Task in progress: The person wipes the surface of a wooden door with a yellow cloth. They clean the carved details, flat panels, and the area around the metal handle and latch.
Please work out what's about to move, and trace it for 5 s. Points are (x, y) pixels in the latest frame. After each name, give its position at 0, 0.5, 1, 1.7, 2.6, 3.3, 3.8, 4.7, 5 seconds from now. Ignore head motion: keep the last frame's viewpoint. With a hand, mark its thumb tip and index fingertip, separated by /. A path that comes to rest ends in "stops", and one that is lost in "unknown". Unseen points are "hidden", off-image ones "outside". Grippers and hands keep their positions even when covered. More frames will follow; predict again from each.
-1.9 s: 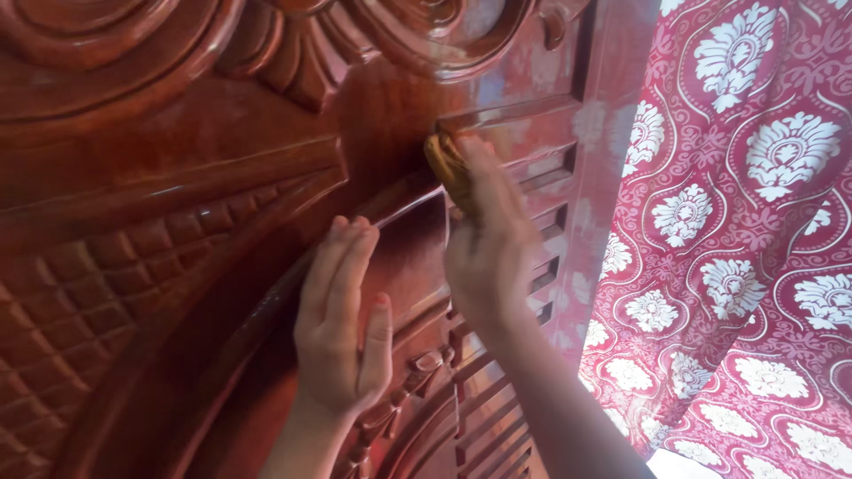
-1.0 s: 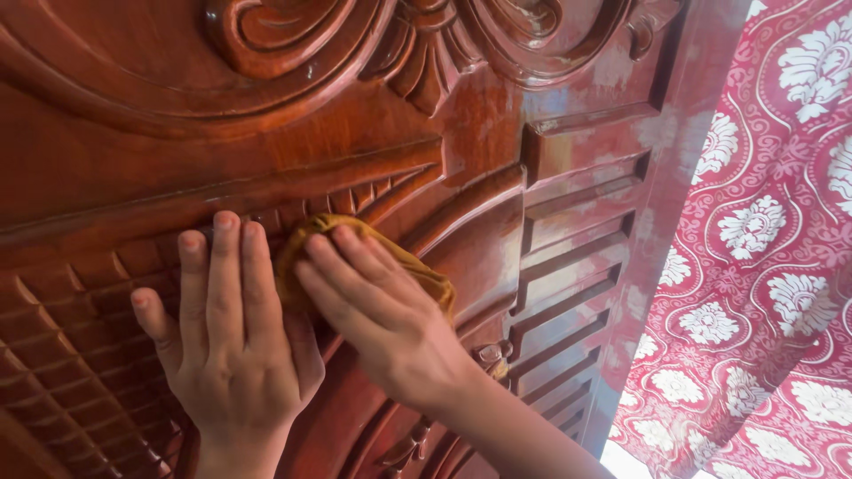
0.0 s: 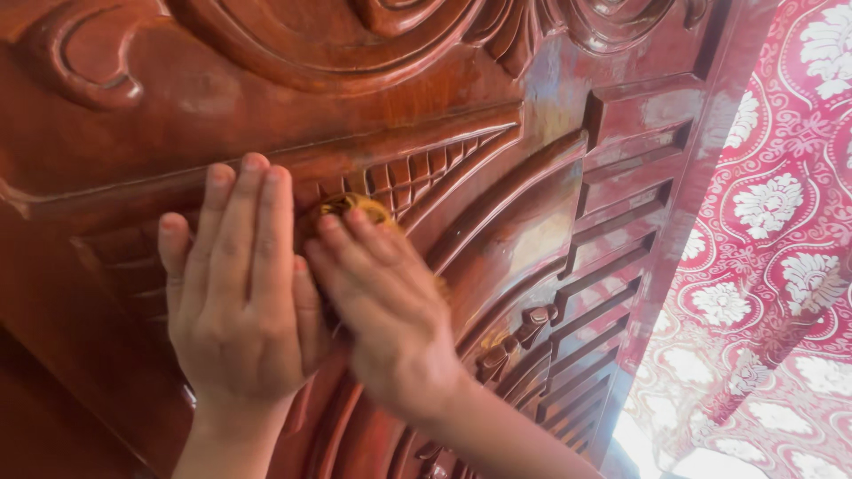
yellow cloth: (357, 229) (410, 165) (525, 125) (479, 110) (311, 265) (218, 323) (436, 19) outside outside
left hand: (287, 254)/(269, 172) (296, 238)/(287, 150) (324, 229)/(297, 132) (253, 226)/(233, 141) outside outside outside outside outside
right hand: (361, 292)/(333, 249) (440, 225)/(408, 147) (547, 171)/(522, 106) (491, 183)/(486, 88) (261, 324)/(219, 315) (158, 391)/(93, 365) (441, 55)/(385, 31) (432, 2)/outside outside

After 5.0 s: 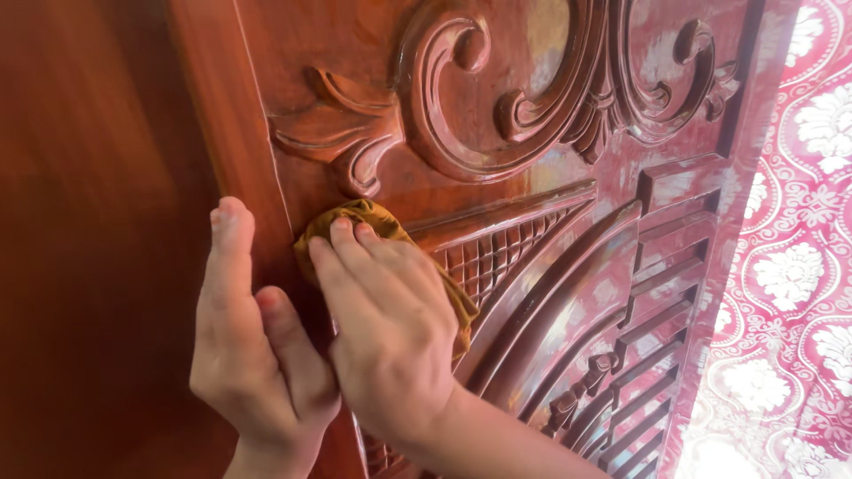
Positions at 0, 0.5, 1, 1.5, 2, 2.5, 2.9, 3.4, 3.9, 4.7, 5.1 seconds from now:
yellow cloth: (373, 247) (485, 207) (227, 186) (295, 194) (325, 185) (440, 176) (427, 224) (428, 248) (315, 313) (316, 202) (377, 26)
left hand: (265, 282)/(233, 212) (263, 311)/(231, 226) (209, 340)/(158, 235) (210, 366)/(130, 251) (250, 326)/(220, 235) (289, 318)/(258, 241) (323, 316)/(266, 229) (321, 326)/(271, 237) (286, 358)/(242, 252) (227, 347)/(146, 225) (215, 328)/(149, 217)
right hand: (348, 293)/(324, 230) (451, 215)/(409, 172) (300, 234)/(237, 137) (306, 216)/(300, 139) (356, 219)/(307, 154) (482, 178)/(426, 153) (440, 252)/(422, 200) (459, 316)/(443, 234) (409, 307)/(339, 247) (341, 246)/(227, 213) (417, 106)/outside

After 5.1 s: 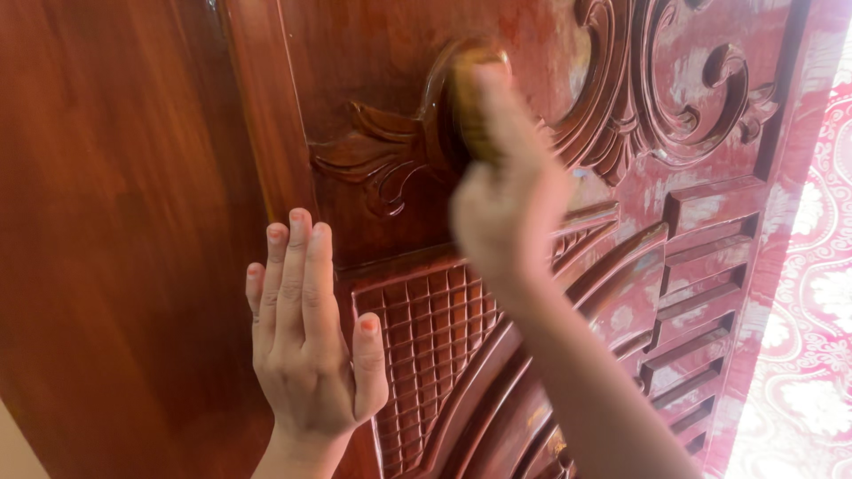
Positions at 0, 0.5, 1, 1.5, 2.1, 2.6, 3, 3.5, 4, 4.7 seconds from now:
yellow cloth: (474, 106) (391, 94) (501, 75) (412, 134) (431, 72) (487, 72) (415, 159) (314, 283) (415, 90) (374, 242)
left hand: (354, 312)/(314, 230) (373, 293)/(318, 214) (352, 260)/(295, 183) (345, 269)/(290, 186) (352, 259)/(301, 179) (337, 264)/(298, 179) (302, 293)/(242, 206) (177, 263)/(140, 184) (233, 219)/(174, 136) (258, 272)/(251, 213)
right hand: (496, 160)/(483, 69) (405, 116)/(341, 123) (422, 22)/outside (432, 187)/(333, 161) (454, 131)/(401, 52) (500, 109)/(441, 71) unknown

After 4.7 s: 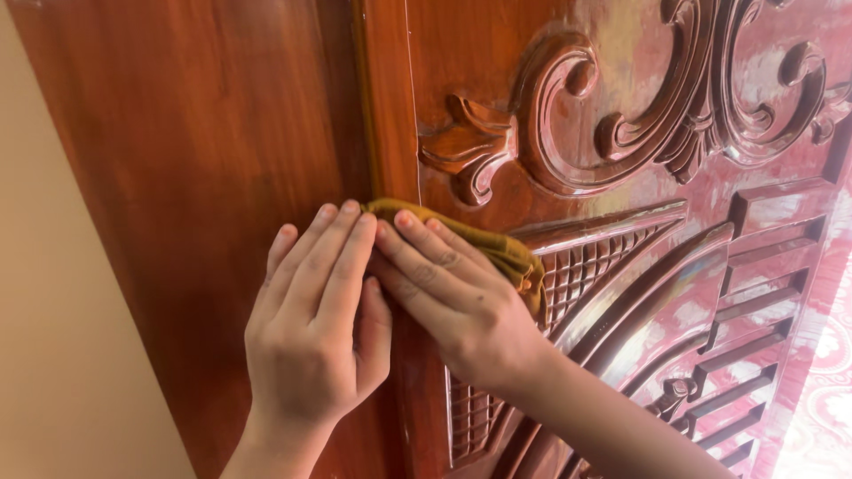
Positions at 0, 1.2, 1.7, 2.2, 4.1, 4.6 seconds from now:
yellow cloth: (466, 250) (373, 51) (445, 213) (335, 99) (345, 9) (442, 105)
left hand: (361, 275)/(360, 218) (256, 139)/(226, 47) (277, 183)/(245, 102) (132, 164)/(75, 60) outside unknown
right hand: (408, 294)/(384, 253) (341, 50)/outside (349, 95)/(374, 84) (141, 84)/(142, 42) (301, 41)/outside (359, 27)/(364, 33)

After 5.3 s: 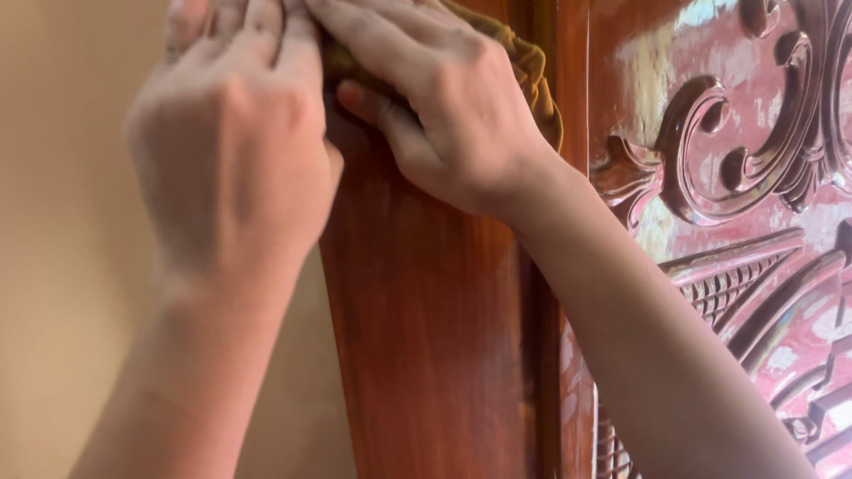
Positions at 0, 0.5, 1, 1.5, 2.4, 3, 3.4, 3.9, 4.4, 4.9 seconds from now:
yellow cloth: (459, 53) (459, 116) (484, 241) (505, 234) (465, 464) (568, 371) outside outside outside outside
left hand: (265, 88)/(284, 38) (320, 168)/(307, 113) (363, 305)/(353, 250) (488, 444)/(384, 332) outside outside outside outside outside outside
right hand: (358, 82)/(331, 10) (388, 190)/(341, 99) (423, 320)/(392, 249) (549, 265)/(546, 211) outside (476, 306)/(474, 308) outside/(532, 469) outside outside outside

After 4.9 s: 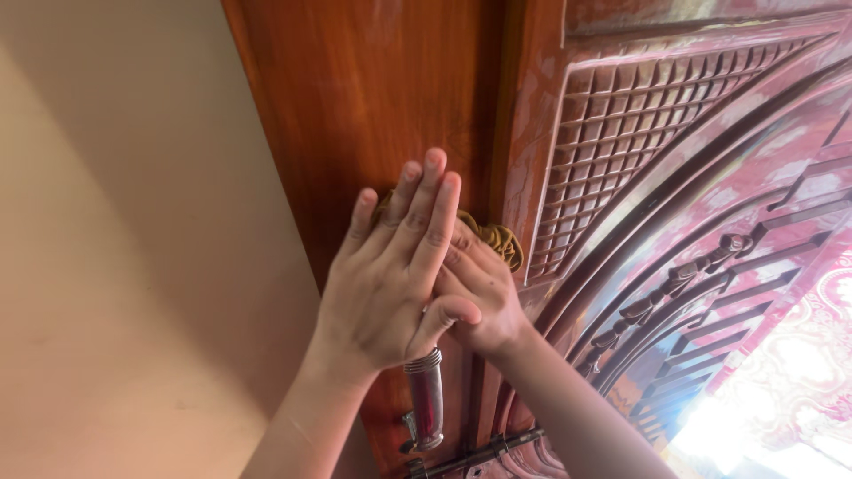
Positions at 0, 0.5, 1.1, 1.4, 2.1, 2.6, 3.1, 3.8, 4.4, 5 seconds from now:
yellow cloth: (477, 234) (574, 75) (499, 252) (506, 302) (459, 209) (537, 272) (558, 187) (569, 232) (681, 180) (569, 274)
left hand: (478, 310)/(439, 168) (569, 145)/(527, 35) (504, 331)/(470, 256) (492, 368)/(475, 304) (453, 380)/(422, 321) (462, 376)/(438, 334) (460, 369)/(433, 331) (529, 339)/(496, 292) (549, 292)/(519, 247) (546, 309)/(516, 254)
right hand: (413, 275)/(415, 245) (505, 125)/(508, 74) (476, 303)/(469, 273) (488, 337)/(474, 320) (463, 227)/(438, 197) (543, 284)/(519, 268) (560, 205)/(553, 171) (556, 251)/(550, 237) (698, 198)/(688, 159) (551, 299)/(543, 285)

